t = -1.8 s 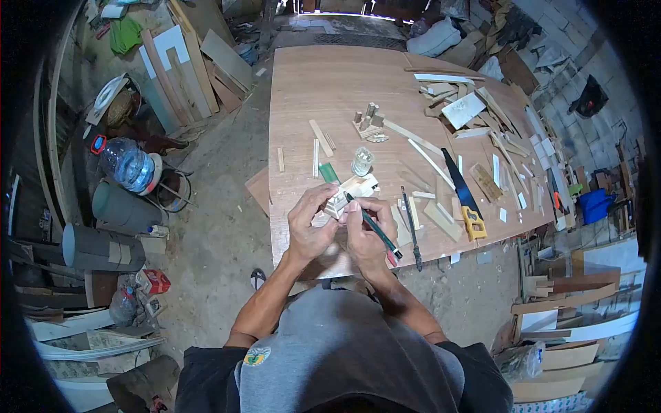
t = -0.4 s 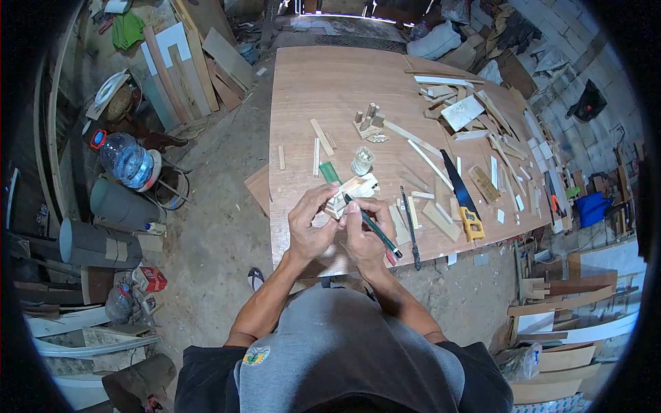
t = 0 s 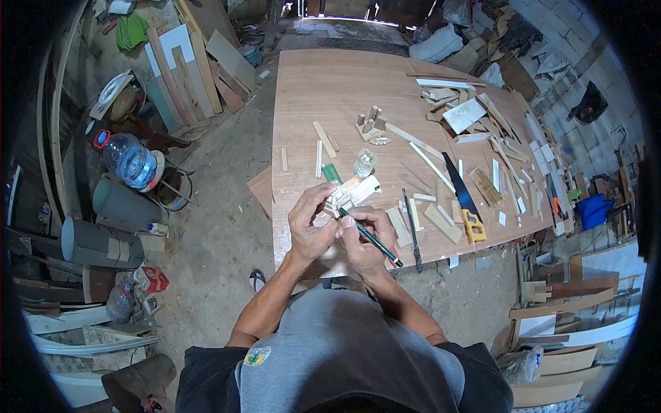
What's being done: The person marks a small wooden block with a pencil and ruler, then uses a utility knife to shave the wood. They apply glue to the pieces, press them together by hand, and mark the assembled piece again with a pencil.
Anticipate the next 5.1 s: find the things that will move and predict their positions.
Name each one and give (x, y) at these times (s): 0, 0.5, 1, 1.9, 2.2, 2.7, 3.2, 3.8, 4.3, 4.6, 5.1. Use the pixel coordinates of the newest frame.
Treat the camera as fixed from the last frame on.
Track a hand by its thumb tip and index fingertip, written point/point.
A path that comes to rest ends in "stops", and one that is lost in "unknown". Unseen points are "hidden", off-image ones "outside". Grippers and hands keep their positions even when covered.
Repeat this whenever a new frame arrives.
small assembled wooden block model: (337, 203) (333, 199) (333, 202) (328, 207) (329, 209) (336, 208) (357, 211) (366, 216) (368, 222) (368, 226) (365, 233)
dark green pencil: (372, 237) (367, 234) (365, 236) (366, 236) (371, 241) (369, 238) (387, 221) (402, 240) (396, 251) (400, 252) (399, 259)
left hand: (337, 214)/(334, 186) (330, 211)/(331, 182) (332, 215)/(329, 186) (327, 215)/(322, 191) (329, 217)/(324, 192) (337, 222)/(329, 192) (354, 222)/(355, 197) (367, 224)/(367, 197) (367, 231)/(368, 203) (367, 235)/(368, 209) (363, 241)/(366, 216)
right hand: (346, 220)/(353, 215) (341, 214)/(349, 210) (341, 217)/(349, 210) (340, 218)/(347, 212) (346, 222)/(353, 215) (340, 228)/(367, 195) (366, 210)/(371, 188) (393, 226)/(396, 219) (383, 236)/(387, 228) (386, 239)/(388, 232) (383, 246)/(387, 238)

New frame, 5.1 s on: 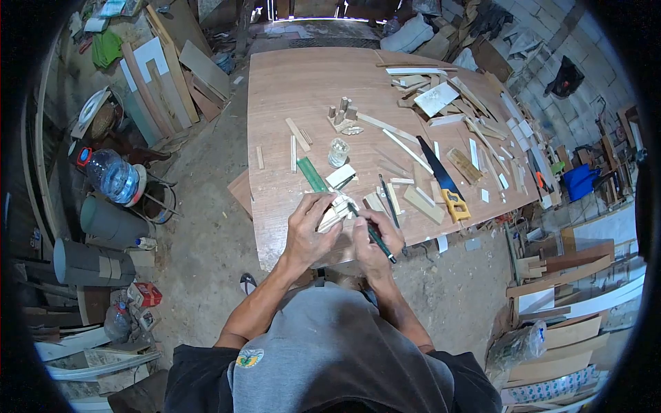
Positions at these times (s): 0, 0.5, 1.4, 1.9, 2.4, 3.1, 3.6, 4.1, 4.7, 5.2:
small assembled wooden block model: (337, 212) (326, 209) (302, 200) (306, 196) (305, 193) (306, 195) (304, 195) (304, 194) (304, 195) (300, 199)
dark green pencil: (373, 233) (384, 222) (343, 206) (345, 207) (369, 214) (342, 211) (340, 209) (341, 207) (340, 207) (333, 211)
left hand: (336, 221)/(334, 193) (326, 217)/(322, 192) (294, 215)/(296, 188) (300, 212)/(298, 186) (306, 204)/(303, 178) (314, 201)/(305, 175) (310, 200)/(302, 175) (311, 201)/(303, 175) (311, 202)/(304, 175) (309, 201)/(300, 178)
right hand: (355, 222)/(358, 213) (367, 211)/(365, 204) (315, 214)/(325, 175) (315, 211)/(326, 173) (350, 194)/(345, 172) (315, 194)/(322, 188) (313, 193)/(319, 189) (317, 191)/(323, 188) (314, 193)/(321, 189) (307, 196)/(313, 190)

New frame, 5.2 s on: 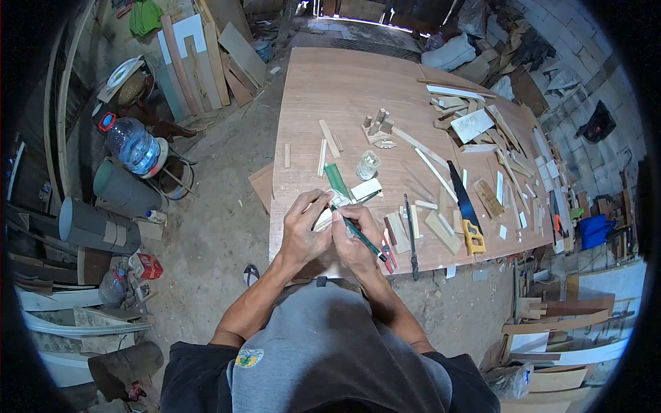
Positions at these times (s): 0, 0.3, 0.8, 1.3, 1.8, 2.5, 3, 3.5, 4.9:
small assembled wooden block model: (326, 215) (327, 213) (326, 214) (322, 224) (318, 237) (315, 234) (320, 219) (331, 233) (322, 242)
dark green pencil: (359, 234) (364, 233) (363, 232) (394, 202) (379, 206) (379, 206) (378, 226) (368, 218) (360, 239)
left hand: (335, 218)/(330, 194) (333, 219)/(331, 192) (331, 221)/(326, 193) (325, 242)/(334, 209) (319, 256)/(335, 227) (316, 250)/(335, 223) (328, 225)/(318, 216) (321, 222)/(337, 215) (313, 234)/(328, 226)
right hand: (335, 214)/(342, 209) (341, 211)/(347, 207) (344, 211)/(348, 208) (362, 211)/(357, 207) (347, 223)/(345, 222) (347, 222)/(344, 220) (355, 217)/(350, 211) (355, 217)/(354, 217) (332, 233)/(334, 231)

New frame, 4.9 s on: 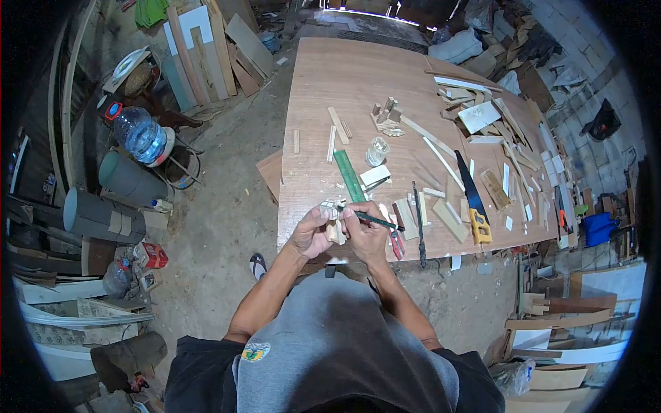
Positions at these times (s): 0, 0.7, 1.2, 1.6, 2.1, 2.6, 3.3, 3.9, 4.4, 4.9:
small assembled wooden block model: (334, 222) (334, 224) (335, 224) (337, 210) (337, 207) (337, 207) (339, 207) (340, 209) stops
dark green pencil: (372, 219) (375, 220) (374, 220) (393, 206) (387, 207) (385, 209) (387, 208) (387, 210) (385, 214) (385, 218)
left hand: (325, 214)/(340, 206) (327, 217)/(342, 210) (329, 217)/(343, 209) (350, 221)/(343, 198) (345, 216)/(340, 194) (344, 217)/(341, 195) (346, 219)/(342, 194) (347, 220)/(342, 195) (347, 221)/(343, 197) (345, 225)/(345, 199)
right hand: (345, 213)/(346, 211) (349, 211)/(350, 212) (349, 214)/(350, 213) (369, 201)/(369, 201) (361, 204)/(361, 205) (360, 206)/(360, 207) (362, 205)/(361, 207) (361, 207)/(362, 210) stops

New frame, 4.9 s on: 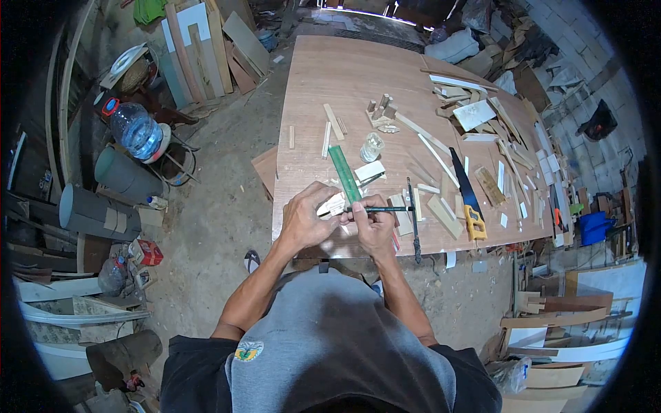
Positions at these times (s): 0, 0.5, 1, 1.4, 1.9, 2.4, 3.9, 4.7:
small assembled wooden block model: (333, 205) (332, 206) (332, 209) (331, 209) (330, 206) (331, 201) (331, 202) (329, 180)
left hand: (339, 216)/(339, 191) (340, 220)/(335, 196) (342, 222)/(338, 197) (340, 222)/(337, 198) (336, 219)/(337, 196) (339, 215)/(338, 190) (338, 215)/(337, 190) (335, 189)/(324, 175)
right hand: (356, 203)/(357, 205) (351, 206)/(352, 209) (348, 207)/(349, 211) (347, 207)/(348, 211) (347, 205)/(348, 209) (349, 200)/(350, 205) (361, 203)/(360, 202) (348, 206)/(361, 184)

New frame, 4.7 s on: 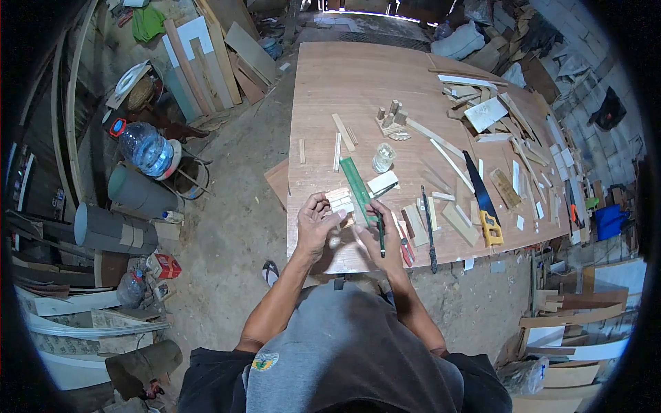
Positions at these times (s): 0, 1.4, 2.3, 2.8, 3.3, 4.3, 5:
small assembled wooden block model: (340, 202) (349, 225) (318, 218) (318, 222) (312, 217) stops
dark green pencil: (381, 231) (371, 214) (391, 243) (390, 259) (390, 268) (362, 232) (360, 230)
left hand: (345, 212)/(334, 196) (326, 210)/(344, 217) (314, 217)/(303, 213) (307, 219)/(324, 205) (303, 227)/(307, 211) (306, 230)/(297, 204) (308, 230)/(297, 203)
right hand: (359, 228)/(372, 204) (367, 231)/(347, 208) (383, 251)/(377, 227) (381, 265)/(378, 244) (379, 270)/(378, 254) (367, 246)/(377, 242) (367, 247)/(376, 243)

